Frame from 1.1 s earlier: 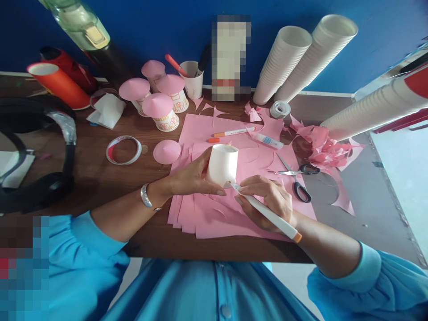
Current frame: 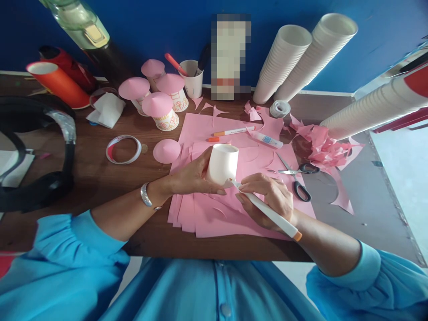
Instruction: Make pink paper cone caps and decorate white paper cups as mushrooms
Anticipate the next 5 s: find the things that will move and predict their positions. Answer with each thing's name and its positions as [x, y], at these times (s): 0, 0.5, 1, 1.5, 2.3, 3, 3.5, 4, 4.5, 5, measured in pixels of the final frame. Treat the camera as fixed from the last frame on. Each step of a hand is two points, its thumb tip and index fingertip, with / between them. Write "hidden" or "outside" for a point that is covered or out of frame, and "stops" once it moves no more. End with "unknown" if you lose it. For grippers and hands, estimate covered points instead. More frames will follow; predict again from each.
white marker with orange end: [267, 211] [266, 213] [266, 214] [265, 213] [265, 215] [264, 213] [263, 214] [270, 213] [260, 201] [257, 205]
left hand: [227, 195]/[232, 147] [229, 195]/[233, 147] [229, 195]/[233, 147] [228, 196]/[232, 149] [228, 196]/[231, 149] [229, 196]/[232, 149] [228, 195]/[231, 150] [225, 193]/[230, 148] [223, 189]/[235, 156] [223, 195]/[236, 158]
right hand: [239, 192]/[241, 193] [239, 192]/[239, 194] [238, 193]/[237, 194] [237, 192]/[237, 194] [236, 195]/[236, 196] [236, 194]/[236, 194] [235, 195]/[235, 197] [244, 194]/[239, 192] [239, 185]/[238, 183] [241, 189]/[235, 187]

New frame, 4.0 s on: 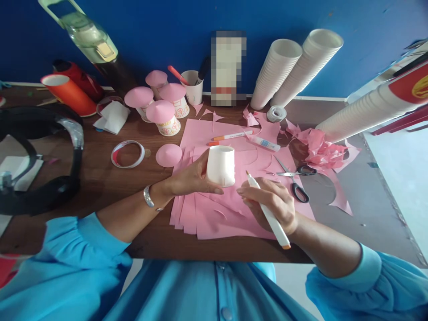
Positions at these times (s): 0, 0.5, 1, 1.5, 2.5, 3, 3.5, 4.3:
white paper cup: [221, 166] [222, 163] [222, 167] [227, 165] [225, 165] [225, 166] [225, 166] [229, 164]
white marker with orange end: [268, 212] [259, 201] [256, 205] [252, 209] [263, 218] [263, 218] [265, 222] [259, 202]
left hand: [226, 195]/[230, 152] [223, 190]/[234, 159] [223, 196]/[235, 160] [234, 196]/[240, 164] [232, 193]/[232, 164] [232, 193]/[231, 165] [231, 193]/[231, 166] [224, 183]/[238, 162]
right hand: [243, 195]/[239, 192] [238, 187]/[237, 184] [240, 190]/[235, 188] [242, 187]/[236, 186] [240, 197]/[243, 200] [240, 194]/[242, 198] [239, 198]/[242, 205] [248, 187]/[245, 186]

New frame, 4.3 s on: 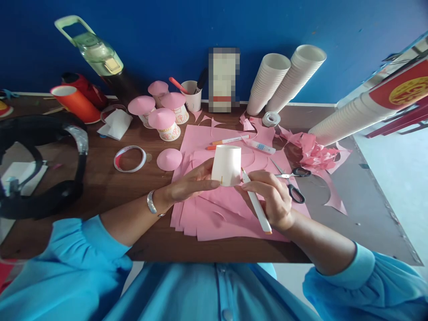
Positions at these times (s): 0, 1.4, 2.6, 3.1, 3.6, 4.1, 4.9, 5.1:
white marker with orange end: [255, 202] [261, 219] [266, 220] [258, 193] [268, 218] [262, 219] [259, 217] [259, 217]
left hand: [222, 185]/[235, 164] [229, 194]/[232, 171] [225, 195]/[233, 167] [222, 189]/[236, 163] [224, 191]/[231, 166] [224, 193]/[235, 173] stops
right hand: [245, 188]/[242, 187] [237, 197]/[237, 198] [245, 200]/[238, 201] [239, 187]/[238, 188] [247, 214]/[234, 188] [238, 201]/[241, 201] [238, 200]/[238, 200] [239, 200]/[237, 200]

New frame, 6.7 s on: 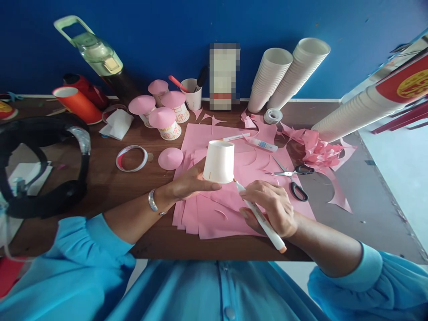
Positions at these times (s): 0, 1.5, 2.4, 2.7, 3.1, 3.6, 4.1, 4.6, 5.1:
white marker with orange end: [260, 218] [257, 215] [258, 216] [257, 216] [257, 215] [258, 219] [261, 192] [253, 199] [249, 198]
left hand: [223, 188]/[230, 155] [226, 193]/[233, 160] [226, 193]/[235, 163] [225, 194]/[234, 164] [226, 193]/[233, 158] [223, 193]/[231, 163] [221, 190]/[235, 159] [226, 196]/[234, 168] [222, 193]/[235, 165]
right hand: [242, 208]/[237, 197] [238, 199]/[237, 197] [238, 199]/[236, 197] [238, 198]/[237, 198] [238, 199]/[236, 196] [238, 202]/[235, 203] [241, 186]/[240, 183] [241, 193]/[231, 191] [240, 191]/[228, 188]

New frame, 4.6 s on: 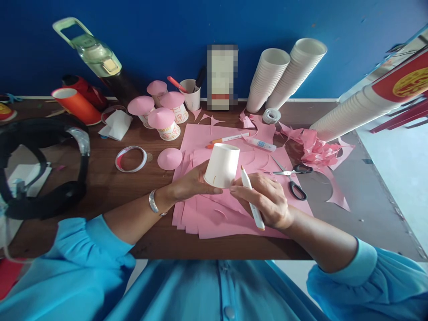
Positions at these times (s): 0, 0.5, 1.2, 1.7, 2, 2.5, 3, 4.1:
white marker with orange end: [251, 198] [247, 198] [257, 217] [257, 215] [256, 214] [259, 219] [259, 190] [256, 216]
left hand: [225, 195]/[233, 167] [221, 192]/[233, 164] [220, 186]/[231, 159] [221, 188]/[231, 157] [221, 188]/[232, 155] [221, 188]/[231, 157] [218, 187]/[232, 158] [222, 189]/[234, 165]
right hand: [240, 192]/[230, 190] [239, 191]/[227, 187] [239, 203]/[238, 202] [240, 200]/[238, 201] [240, 199]/[239, 200] [242, 201]/[238, 205] [242, 186]/[240, 184] [237, 207]/[236, 202]

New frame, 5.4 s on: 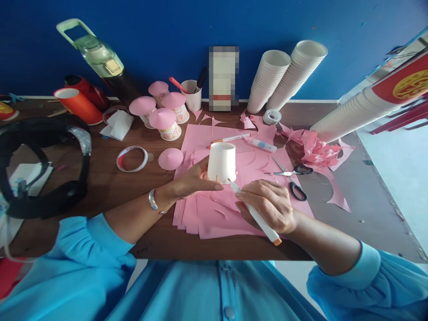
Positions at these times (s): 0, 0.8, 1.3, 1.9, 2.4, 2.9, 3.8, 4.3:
white paper cup: [222, 162] [210, 150] [217, 158] [228, 167] [237, 168] [231, 170] [216, 159] [212, 155]
white marker with orange end: [255, 214] [256, 215] [256, 206] [259, 172] [266, 163] [261, 165] [255, 207] [255, 197]
left hand: [226, 190]/[233, 159] [196, 165]/[226, 158] [225, 184]/[223, 157] [230, 187]/[223, 157] [223, 189]/[223, 150] [230, 195]/[230, 161] [229, 186]/[219, 154] [222, 180]/[219, 147]
right hand: [239, 200]/[237, 199] [242, 214]/[236, 207] [242, 203]/[237, 196] [233, 186]/[244, 161] [248, 173]/[253, 152] [243, 180]/[249, 157] [238, 200]/[230, 193] [240, 196]/[235, 189]

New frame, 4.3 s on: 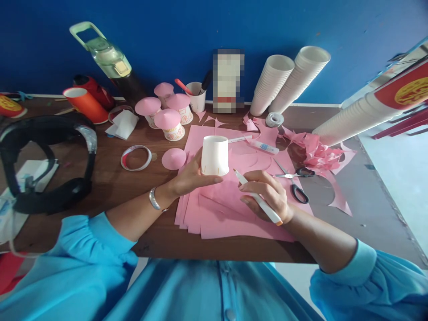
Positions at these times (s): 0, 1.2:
right hand: [243, 196]/[238, 190] [231, 188]/[231, 184]

